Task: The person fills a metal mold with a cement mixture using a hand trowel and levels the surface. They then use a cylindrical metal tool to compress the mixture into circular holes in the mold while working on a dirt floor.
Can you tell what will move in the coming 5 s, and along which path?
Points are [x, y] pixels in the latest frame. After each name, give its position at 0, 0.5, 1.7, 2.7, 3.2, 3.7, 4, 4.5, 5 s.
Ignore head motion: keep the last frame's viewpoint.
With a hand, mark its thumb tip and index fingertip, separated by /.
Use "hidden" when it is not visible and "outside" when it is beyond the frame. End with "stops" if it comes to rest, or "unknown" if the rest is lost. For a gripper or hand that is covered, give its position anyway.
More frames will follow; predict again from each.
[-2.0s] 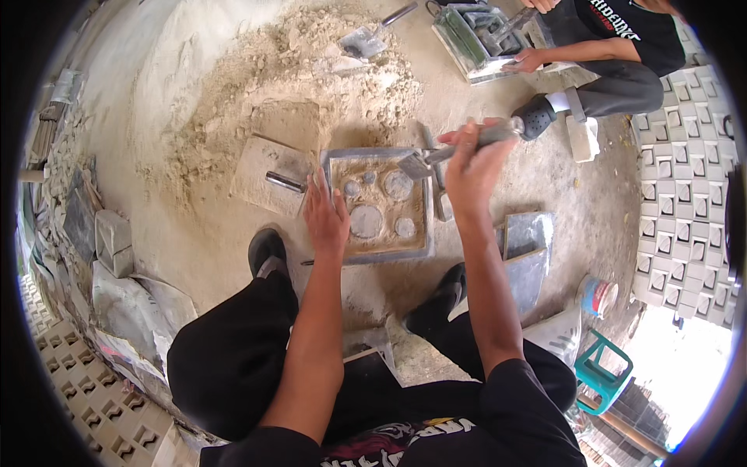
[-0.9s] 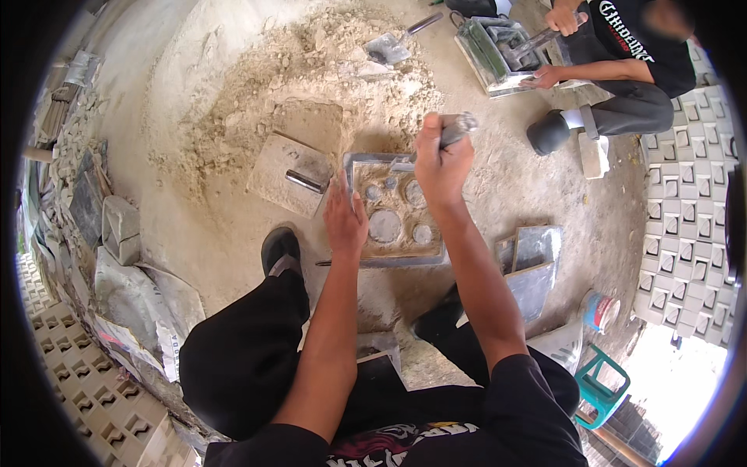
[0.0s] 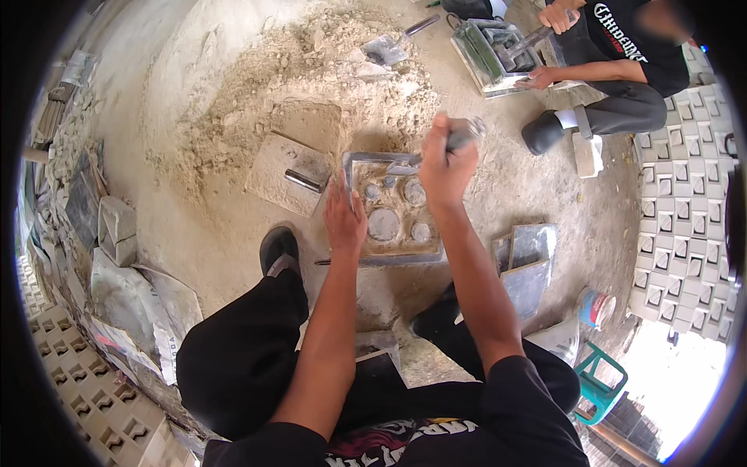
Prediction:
metal tamping rod with a flat block head: [437, 148] [406, 154] [396, 232] [429, 196] [438, 200] [433, 178] [420, 161] [393, 152] [402, 160]
left hand: [356, 193]/[343, 171] [351, 195]/[345, 174] [343, 199]/[347, 177] [351, 192]/[354, 197] [360, 189]/[344, 194] stops
right hand: [437, 121]/[435, 149] [401, 122]/[401, 157] [400, 207]/[399, 234] [446, 173]/[435, 190] [467, 175]/[453, 190] [441, 154]/[437, 156] [432, 134]/[425, 143] [389, 130]/[389, 141] [399, 131]/[404, 157]

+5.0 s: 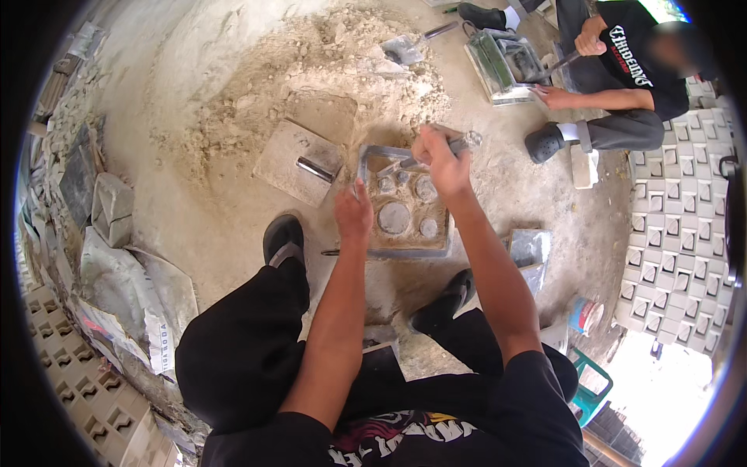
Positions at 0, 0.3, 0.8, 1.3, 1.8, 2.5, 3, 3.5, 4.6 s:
metal tamping rod with a flat block head: [425, 155] [432, 161] [465, 193] [446, 194] [462, 184] [459, 169] [476, 176] [551, 298] [253, 178]
left hand: [361, 182]/[356, 188] [361, 181]/[354, 186] [360, 181]/[357, 188] [360, 180]/[355, 187] [359, 182]/[355, 187] [357, 184]/[353, 195] [369, 184]/[348, 173] [400, 156]/[387, 105] [266, 181]/[259, 185]
right hand: [424, 128]/[427, 152] [429, 135]/[431, 163] [472, 168]/[469, 194] [449, 173]/[445, 197] [460, 165]/[460, 190] [450, 140]/[455, 165] [448, 143]/[452, 148] [467, 120]/[470, 140] [310, 172]/[323, 162]

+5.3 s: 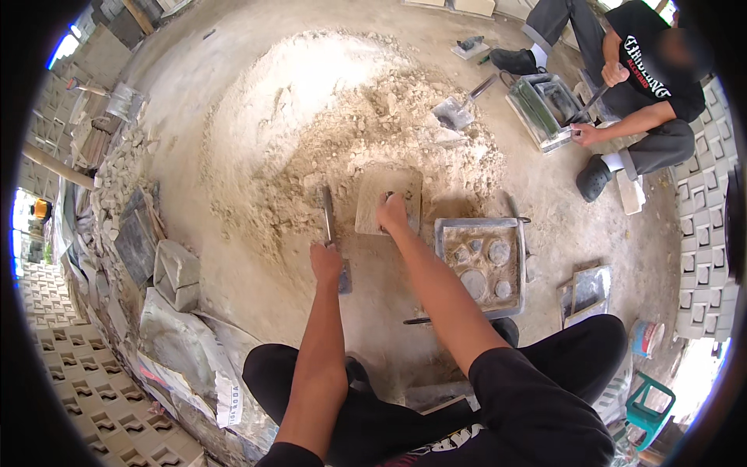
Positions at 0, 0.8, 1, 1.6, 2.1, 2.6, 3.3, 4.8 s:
flat rectangular trowel with a metal handle: [388, 201] [384, 208] [404, 221] [488, 282] [487, 271] [505, 271] [540, 268] [395, 226]
left hand: [333, 244]/[326, 242] [322, 212]/[316, 210] [333, 214]/[329, 210] [400, 249]/[405, 241] [432, 238]/[445, 229] [450, 246]/[442, 231] [456, 307]/[447, 278] [352, 214]/[341, 212]
right hand: [377, 195]/[387, 200] [376, 206]/[387, 212] [408, 217]/[418, 227] [487, 281]/[504, 276] [469, 267]/[495, 258] [478, 271]/[505, 262] [520, 259]/[539, 252] [388, 210]/[389, 218]

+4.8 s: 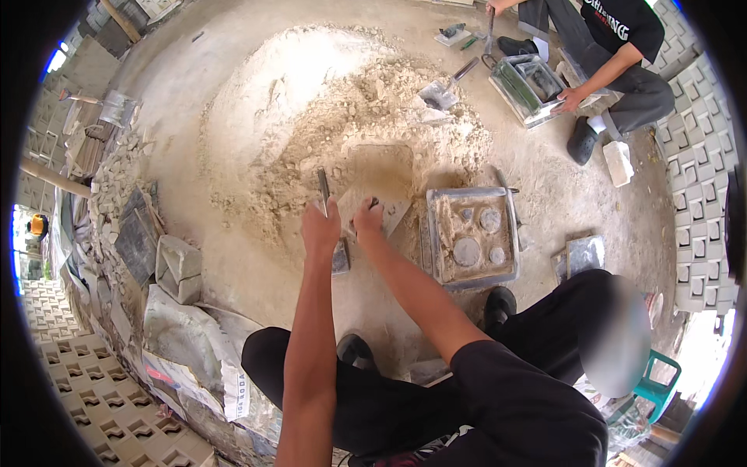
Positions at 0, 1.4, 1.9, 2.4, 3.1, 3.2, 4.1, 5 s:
flat rectangular trowel with a metal handle: [373, 210] [415, 222] [521, 239] [529, 246] [524, 226] [525, 221] [588, 251] [580, 249]
left hand: [332, 198]/[322, 199] [354, 195]/[337, 191] [421, 211]/[397, 196] [444, 224]/[431, 217] [468, 210]/[469, 213] [461, 209]/[461, 210] [480, 233]/[472, 209] [476, 256]/[471, 233]
right hand: [366, 195]/[367, 204] [404, 230]/[413, 230] [524, 239]/[530, 244] [530, 246]/[540, 244] [506, 239]/[516, 229] [505, 232]/[514, 222] [578, 239]/[591, 250] [567, 247]/[583, 254]

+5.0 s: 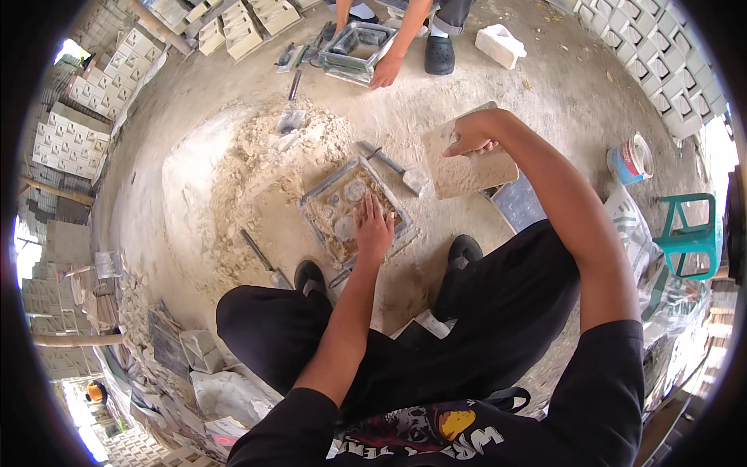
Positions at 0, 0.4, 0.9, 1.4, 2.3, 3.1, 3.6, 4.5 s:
flat rectangular trowel with a metal handle: [469, 152] [480, 146] [468, 152] [473, 153] [464, 160] [472, 159] [425, 159] [293, 194]
left hand: [390, 214]/[374, 197] [378, 198]/[373, 182] [376, 199]/[371, 191] [375, 194]/[368, 191] [407, 237]/[398, 215] [400, 233]/[391, 213] [339, 212]/[320, 197] [258, 243]/[255, 245]
right hand: [449, 159]/[479, 154] [458, 151]/[487, 147] [446, 154]/[478, 148] [449, 154]/[480, 150] [435, 171]/[466, 162] [450, 163]/[484, 157] [403, 154]/[431, 154] [277, 182]/[287, 194]

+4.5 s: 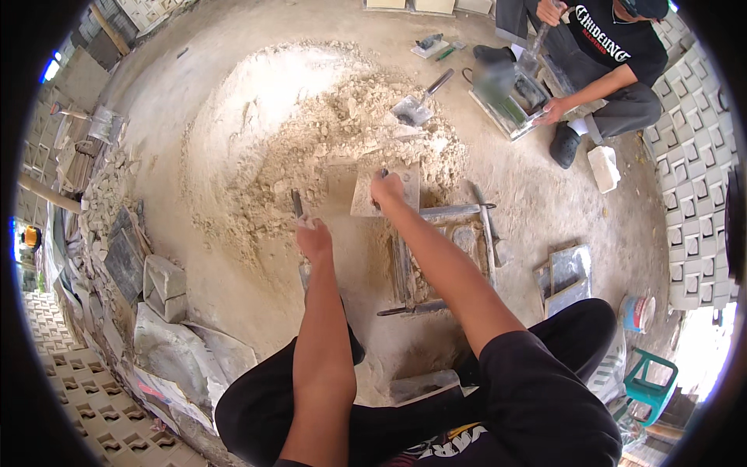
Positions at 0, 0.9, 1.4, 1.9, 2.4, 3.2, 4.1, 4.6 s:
flat rectangular trowel with a metal handle: [385, 190] [459, 266] [460, 258] [465, 246] [482, 243] [412, 208] [386, 185] [412, 194]
left hand: [314, 219]/[306, 216] [410, 206]/[413, 209] [415, 206]/[418, 210] [414, 204]/[423, 209] [426, 205]/[434, 209] [335, 194]/[345, 194] [322, 211]/[325, 213] [341, 189]/[347, 188]
right hand: [376, 168]/[376, 185] [462, 246]/[457, 264] [459, 229]/[458, 245] [470, 217]/[467, 233] [487, 217]/[488, 234] [403, 201]/[404, 215] [380, 169]/[377, 187] [409, 176]/[412, 194]

